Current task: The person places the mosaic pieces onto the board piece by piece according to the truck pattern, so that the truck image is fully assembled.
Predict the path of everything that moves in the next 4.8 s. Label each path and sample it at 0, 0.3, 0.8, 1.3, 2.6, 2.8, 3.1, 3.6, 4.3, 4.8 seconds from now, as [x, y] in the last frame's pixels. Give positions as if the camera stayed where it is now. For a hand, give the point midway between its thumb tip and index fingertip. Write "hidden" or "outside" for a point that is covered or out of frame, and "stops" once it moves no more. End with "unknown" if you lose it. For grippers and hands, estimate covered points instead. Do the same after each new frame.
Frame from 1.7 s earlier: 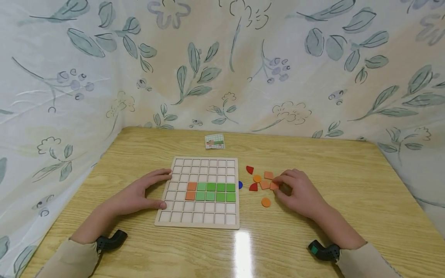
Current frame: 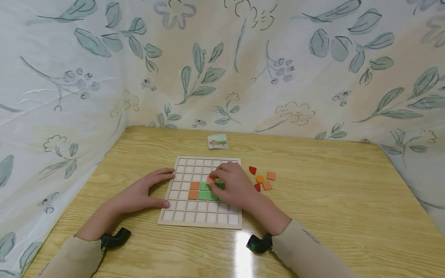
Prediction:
orange square tile: [210, 181] [201, 180] [196, 177] stops
right hand: [211, 182] [202, 181] [196, 178] [196, 178] [209, 177] [222, 174] [242, 175] [258, 188] stops

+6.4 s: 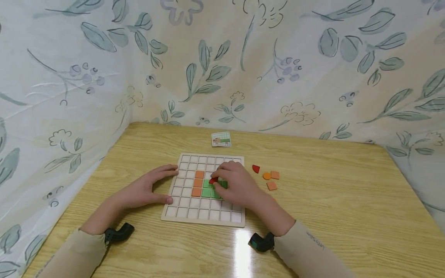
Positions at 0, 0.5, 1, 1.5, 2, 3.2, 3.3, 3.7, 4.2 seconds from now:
red quarter-circle tile: [213, 180] [197, 179] [189, 176] stops
right hand: [214, 183] [197, 181] [189, 176] [189, 176] [191, 175] [214, 179] [220, 177] [240, 172] [255, 168]

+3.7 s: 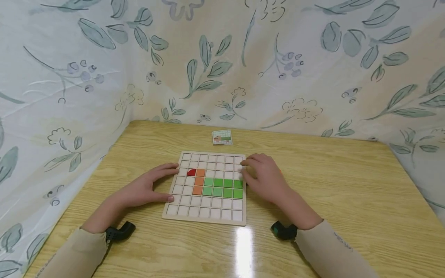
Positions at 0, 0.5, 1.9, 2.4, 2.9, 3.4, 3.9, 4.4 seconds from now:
red quarter-circle tile: [257, 166] [257, 165] [255, 167] [247, 168] [223, 170] [199, 175] [180, 179] [180, 180]
right hand: [243, 169] [257, 165] [256, 170] [245, 171] [222, 172] [197, 177] [179, 180] [178, 182]

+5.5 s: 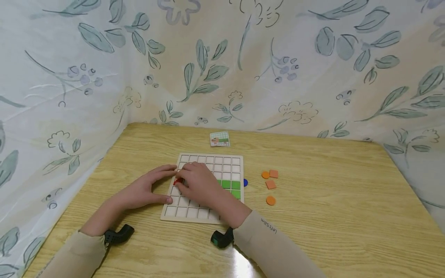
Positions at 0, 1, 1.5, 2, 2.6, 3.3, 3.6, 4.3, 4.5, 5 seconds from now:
blue semicircle tile: [245, 183] [245, 183] [245, 182] [245, 182] [247, 180] [250, 180] [251, 179] [234, 181] [224, 183] [201, 185]
right hand: [177, 182] [189, 187] [215, 184] [242, 181] [246, 181] [250, 182] [250, 181] [234, 183] [224, 184] [200, 186]

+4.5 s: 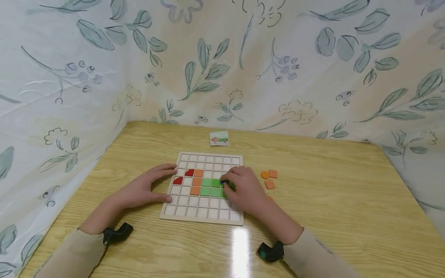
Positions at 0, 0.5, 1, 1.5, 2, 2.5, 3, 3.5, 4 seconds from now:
blue semicircle tile: [224, 181] [201, 183] [189, 184] stops
right hand: [224, 183] [200, 185] [189, 185] [185, 183] [185, 184] [188, 182] [191, 185] [212, 185] [236, 183]

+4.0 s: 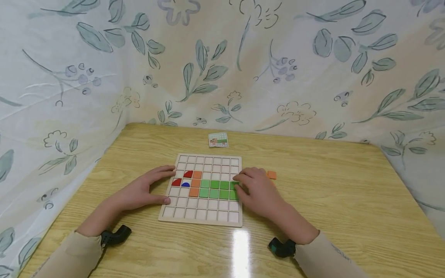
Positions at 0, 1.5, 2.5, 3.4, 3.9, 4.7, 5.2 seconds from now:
orange square tile: hidden [282, 188] [259, 186] [216, 184] [195, 188] [183, 190] [184, 191]
right hand: [235, 184] [283, 190] [260, 186] [217, 185] [196, 187] [183, 192] [183, 193]

